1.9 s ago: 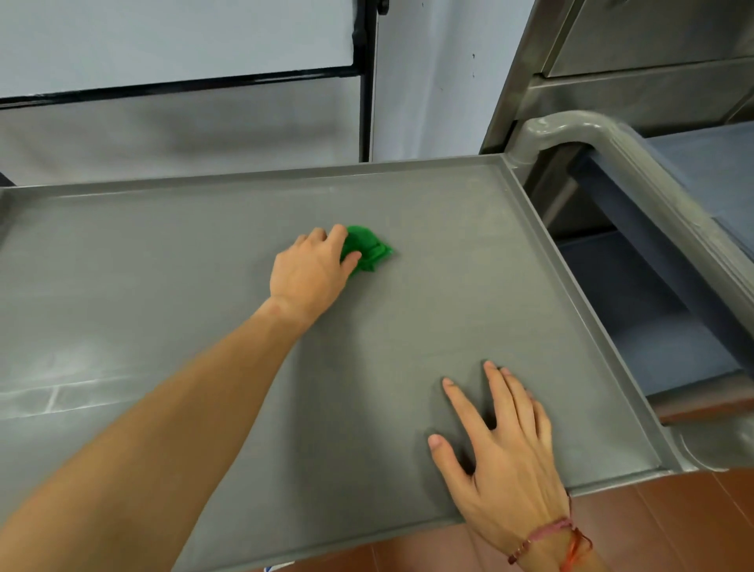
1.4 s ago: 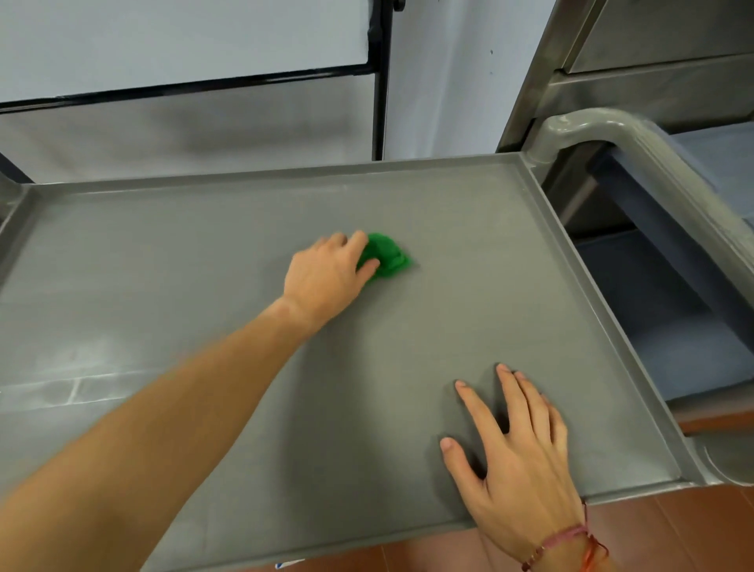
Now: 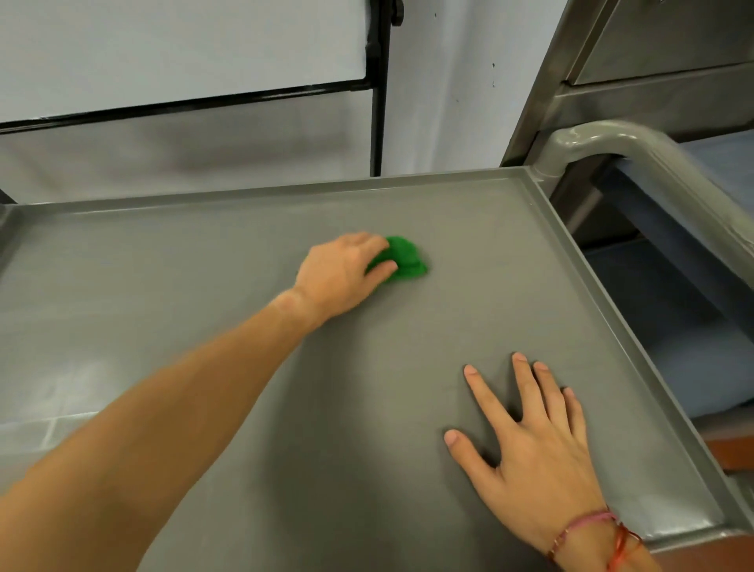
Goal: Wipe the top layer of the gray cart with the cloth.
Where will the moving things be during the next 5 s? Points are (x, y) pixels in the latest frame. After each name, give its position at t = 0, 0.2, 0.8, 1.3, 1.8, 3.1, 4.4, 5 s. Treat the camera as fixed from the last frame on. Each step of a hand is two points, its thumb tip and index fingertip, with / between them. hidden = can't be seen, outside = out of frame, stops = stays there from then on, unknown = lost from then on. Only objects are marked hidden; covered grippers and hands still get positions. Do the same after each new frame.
green cloth: (395, 258) (401, 255) (423, 256) (401, 226) (428, 276) (543, 393) (684, 435) (650, 399)
left hand: (392, 262)/(381, 249) (397, 255)/(387, 239) (419, 259)/(410, 243) (399, 224)/(383, 215) (428, 277)/(416, 261) (539, 397)/(515, 374) (674, 430)/(632, 404) (641, 399)/(603, 379)
right hand: (453, 430)/(471, 371) (456, 427)/(472, 370) (459, 432)/(474, 372) (486, 403)/(494, 363) (606, 325)/(623, 316) (614, 302)/(614, 302) (608, 295)/(589, 299) (607, 295)/(588, 298)

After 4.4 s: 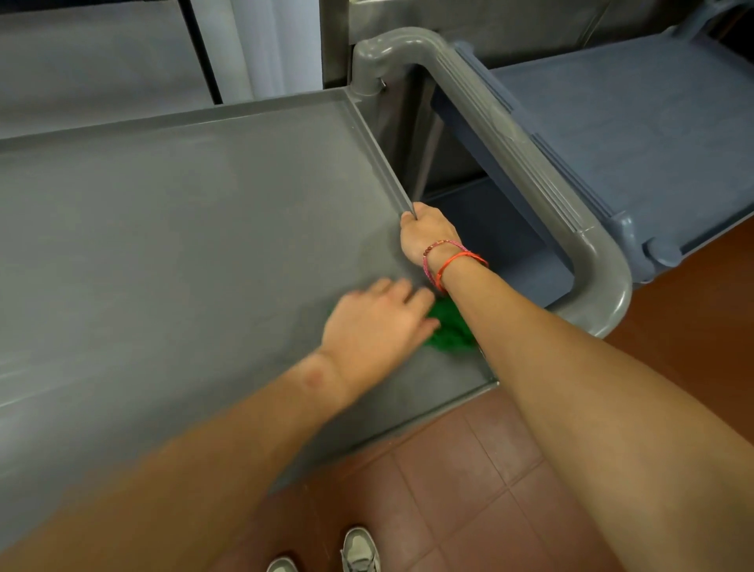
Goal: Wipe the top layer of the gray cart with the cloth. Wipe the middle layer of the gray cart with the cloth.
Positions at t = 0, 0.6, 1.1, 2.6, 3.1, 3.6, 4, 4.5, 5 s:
green cloth: (444, 324) (422, 298) (383, 241) (354, 148) (275, 117) (373, 285) (297, 262) outside hidden
left hand: (432, 320)/(412, 305) (410, 298)/(390, 287) (393, 250)/(374, 238) (352, 149)/(341, 141) (268, 115)/(253, 105) (368, 298)/(357, 287) (294, 257)/(279, 260) outside unknown
right hand: (409, 210)/(402, 218) (406, 210)/(401, 217) (396, 183)/(396, 210) (402, 206)/(407, 220) (403, 208)/(410, 223) (405, 208)/(412, 223) (394, 208)/(413, 195) outside unknown

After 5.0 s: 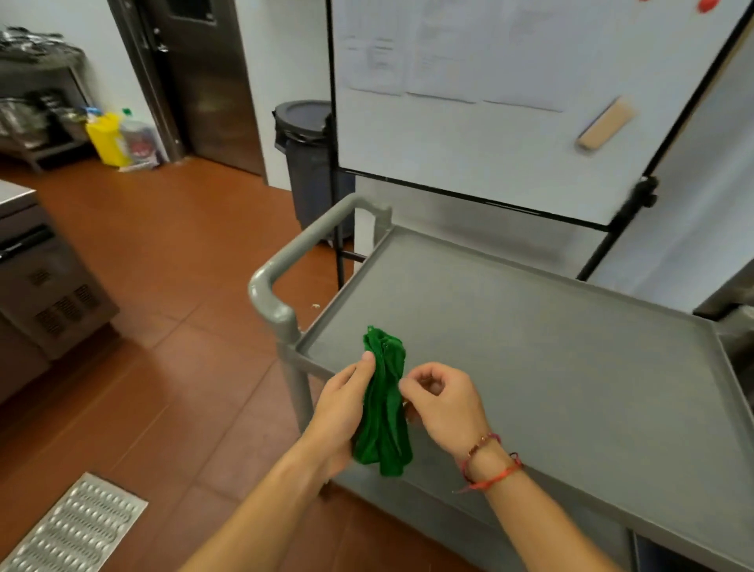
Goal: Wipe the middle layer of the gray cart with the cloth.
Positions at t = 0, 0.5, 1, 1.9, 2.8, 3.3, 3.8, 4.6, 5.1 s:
green cloth: (383, 403) (319, 439) (322, 446) (330, 474) (363, 484) (358, 420) (350, 430) (358, 379) (357, 380)
left hand: (375, 353)/(395, 372) (310, 412)/(330, 403) (286, 418)/(305, 418) (325, 459)/(322, 445) (350, 481)/(357, 469) (348, 405)/(354, 402) (339, 402)/(339, 408) (344, 408)/(342, 392) (348, 407)/(344, 397)
right hand: (399, 384)/(402, 388) (336, 435)/(337, 407) (332, 430)/(331, 435) (335, 476)/(349, 444) (369, 478)/(362, 451) (358, 432)/(357, 410) (347, 437)/(346, 420) (355, 383)/(358, 368) (358, 383)/(356, 367)

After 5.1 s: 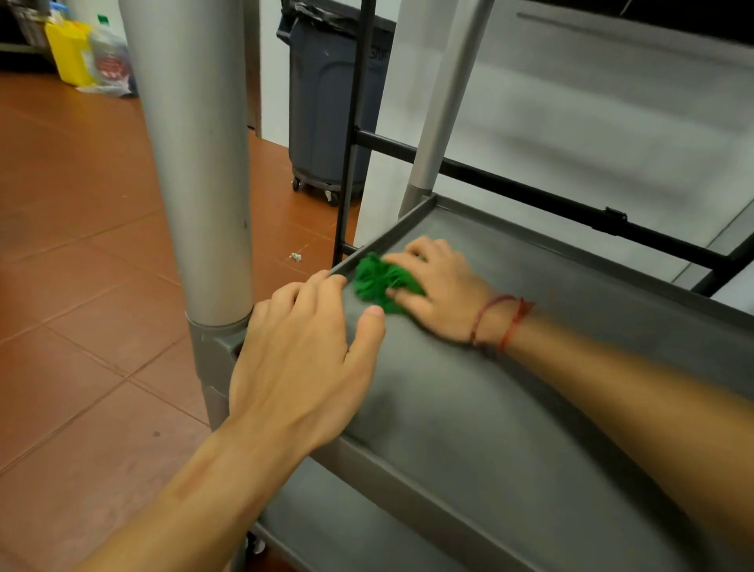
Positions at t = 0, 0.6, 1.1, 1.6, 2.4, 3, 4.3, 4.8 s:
green cloth: (384, 283) (387, 290) (449, 222) (429, 238) (431, 292) (487, 277) (573, 522) (549, 307)
left hand: (371, 306)/(352, 294) (373, 324)/(337, 313) (357, 334)/(331, 317) (367, 331)/(324, 312) (369, 335)/(325, 313) (367, 333)/(323, 313) (366, 319)/(330, 306) (441, 350)/(407, 341)
right hand: (387, 284)/(383, 255) (397, 296)/(382, 272) (456, 227)/(452, 218) (433, 244)/(427, 231) (439, 300)/(428, 279) (492, 286)/(483, 270) (592, 539)/(544, 504) (552, 317)/(545, 293)

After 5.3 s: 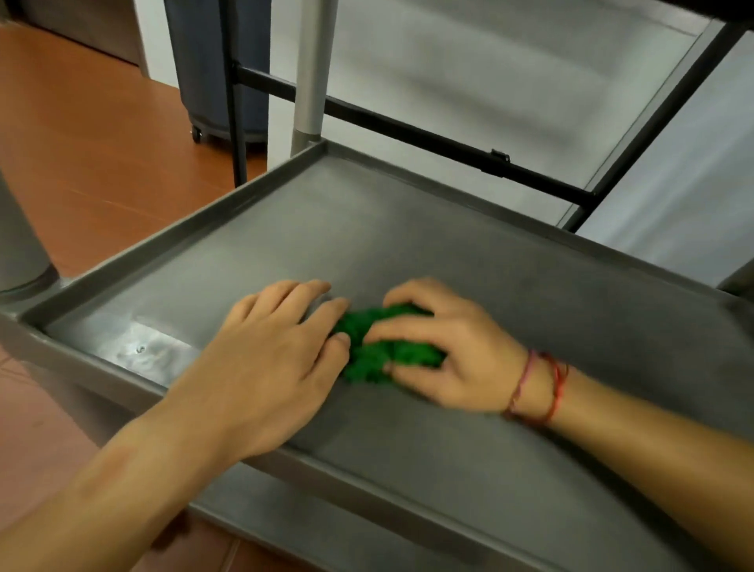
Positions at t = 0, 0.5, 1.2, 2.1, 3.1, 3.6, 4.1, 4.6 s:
green cloth: (383, 343) (442, 257) (461, 214) (487, 216) (485, 232) (463, 297) (454, 335) (450, 331)
left hand: (344, 329)/(353, 294) (343, 347)/(351, 315) (333, 355)/(342, 325) (328, 351)/(345, 324) (333, 348)/(340, 322) (384, 383)/(374, 350) stops
right hand: (385, 360)/(370, 333) (442, 269)/(434, 248) (467, 221)/(459, 202) (493, 223)/(486, 207) (496, 240)/(482, 222) (480, 317)/(461, 294) (462, 358)/(445, 329) (464, 356)/(444, 321)

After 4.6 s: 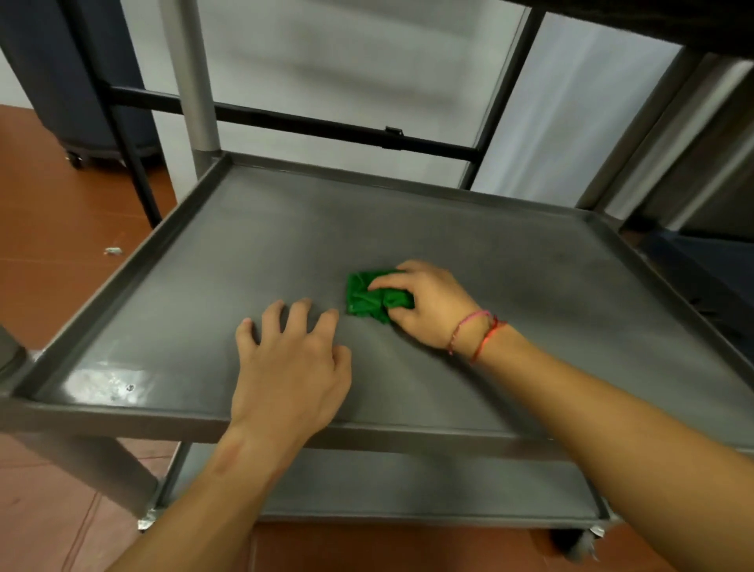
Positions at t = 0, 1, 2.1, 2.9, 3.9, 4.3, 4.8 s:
green cloth: (377, 296) (419, 298) (477, 303) (449, 259) (496, 351) (463, 234) (465, 226)
left hand: (332, 349)/(321, 327) (350, 361)/(341, 336) (421, 324)/(393, 291) (440, 261)/(462, 253) (487, 356)/(526, 348) (449, 237)/(467, 227) (456, 226)/(465, 212)
right hand: (394, 311)/(373, 290) (433, 310)/(410, 290) (546, 363)/(532, 336) (569, 365)/(550, 359) (556, 360)/(551, 355) (554, 360)/(547, 350) (557, 361)/(547, 348)

